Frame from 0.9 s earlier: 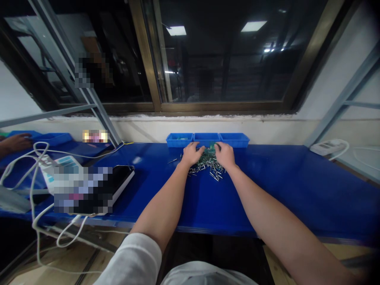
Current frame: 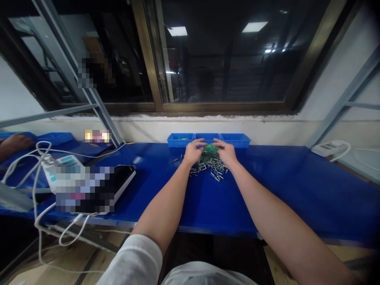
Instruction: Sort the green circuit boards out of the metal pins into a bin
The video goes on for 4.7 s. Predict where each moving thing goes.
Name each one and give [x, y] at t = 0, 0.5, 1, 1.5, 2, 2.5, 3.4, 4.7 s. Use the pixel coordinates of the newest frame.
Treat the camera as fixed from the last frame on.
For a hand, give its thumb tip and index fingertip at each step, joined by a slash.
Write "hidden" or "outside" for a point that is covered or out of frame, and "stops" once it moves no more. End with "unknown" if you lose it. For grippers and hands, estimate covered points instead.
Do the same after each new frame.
green circuit board: [210, 149] [211, 144] [211, 146] [200, 146] [185, 133] stops
left hand: [203, 148]/[208, 145] [209, 149]/[207, 140] [206, 147]/[207, 148] [194, 138]/[196, 144] [194, 140]/[192, 136] [198, 150]/[188, 149] [203, 151]/[200, 151] [209, 151]/[208, 144]
right hand: [213, 147]/[211, 145] [211, 147]/[212, 144] [210, 147]/[213, 143] [212, 145]/[212, 145] [211, 149]/[211, 147] [208, 155]/[216, 149] [208, 157]/[210, 150] [211, 153]/[211, 147]

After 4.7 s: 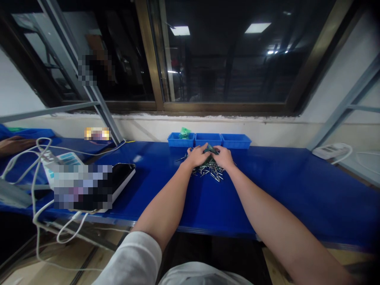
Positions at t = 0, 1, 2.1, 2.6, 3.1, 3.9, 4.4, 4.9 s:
green circuit board: [211, 149] [210, 149] [208, 147] [189, 133] [187, 135] hidden hidden hidden
green circuit board: hidden hidden hidden hidden hidden hidden [202, 147] [211, 147]
left hand: [210, 152]/[208, 144] [207, 150]/[209, 147] [208, 149]/[207, 142] [188, 139]/[189, 134] [193, 145]/[192, 141] [198, 157]/[196, 152] [201, 142]/[201, 139] [209, 148]/[208, 144]
right hand: [211, 153]/[212, 148] [213, 148]/[211, 146] [213, 145]/[215, 141] [214, 144]/[214, 143] [216, 149]/[214, 149] [211, 154]/[213, 152] [206, 151]/[207, 146] [214, 146]/[215, 144]

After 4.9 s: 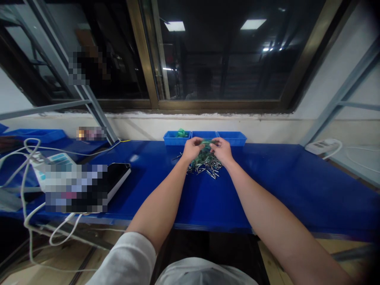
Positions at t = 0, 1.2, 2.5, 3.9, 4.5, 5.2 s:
green circuit board: [207, 145] [209, 144] [183, 134] hidden hidden hidden
left hand: [205, 145]/[204, 142] [205, 147]/[205, 143] [192, 140]/[187, 136] [204, 145]/[199, 143] [204, 151]/[203, 147] [202, 148]/[201, 138]
right hand: [210, 144]/[211, 142] [212, 143]/[212, 144] [210, 145]/[209, 146] [206, 149]/[207, 151] [206, 149]/[208, 147] [211, 145]/[210, 143]

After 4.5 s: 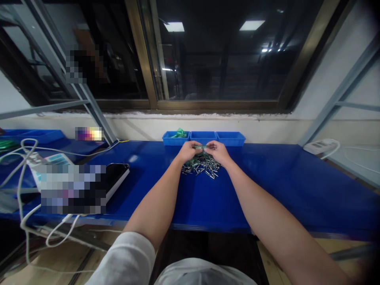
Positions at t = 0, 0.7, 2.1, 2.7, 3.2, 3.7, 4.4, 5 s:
green circuit board: [200, 149] [204, 143] [204, 150] [196, 151] [178, 134] [178, 133] hidden hidden
left hand: [203, 151]/[202, 147] [201, 149]/[200, 138] [203, 147]/[202, 145] [194, 144]/[194, 147] [184, 137]/[179, 132] [192, 149]/[192, 146] [200, 152]/[193, 148] [205, 149]/[206, 145]
right hand: [205, 149]/[206, 147] [209, 145]/[208, 143] [208, 147]/[207, 142] [211, 139]/[210, 141] [210, 140]/[208, 144] [212, 149]/[212, 148] [209, 152]/[209, 151] [207, 143]/[206, 144]

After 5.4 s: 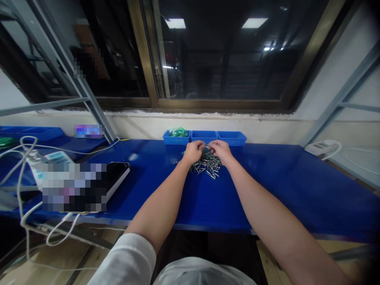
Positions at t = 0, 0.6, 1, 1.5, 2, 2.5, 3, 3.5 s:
small metal pin: [208, 146] [218, 144] hidden hidden hidden hidden hidden hidden
left hand: [203, 146]/[206, 146] [196, 143]/[197, 142] [195, 145]/[195, 142] [206, 153]/[203, 151] [205, 153]/[205, 153] [205, 148]/[207, 147] [208, 151]/[208, 149] [204, 148]/[207, 149]
right hand: [210, 144]/[209, 144] [223, 136]/[219, 142] [230, 136]/[227, 137] [213, 150]/[214, 152] [212, 150]/[213, 152] [207, 148]/[206, 149] [208, 149]/[207, 148] [208, 145]/[209, 149]

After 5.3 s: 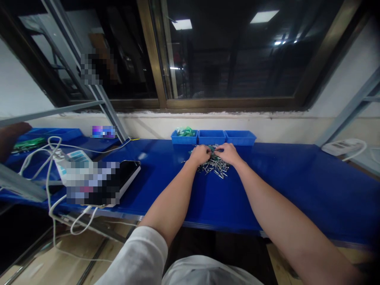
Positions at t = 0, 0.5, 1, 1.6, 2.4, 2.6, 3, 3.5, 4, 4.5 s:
left hand: [210, 153]/[211, 154] [210, 154]/[211, 154] [212, 147]/[212, 149] [211, 147]/[213, 147] [207, 146]/[208, 143] [210, 150]/[210, 146] [213, 154]/[214, 151] [215, 151]/[215, 152] [216, 149]/[217, 149] [216, 148]/[215, 148]
right hand: [215, 152]/[215, 151] [214, 154]/[215, 154] [216, 144]/[217, 153] [218, 141]/[217, 145] [238, 134]/[236, 133] [228, 143]/[226, 143] [219, 152]/[218, 150] [217, 147]/[218, 150] [219, 141]/[223, 153] [220, 139]/[220, 146]

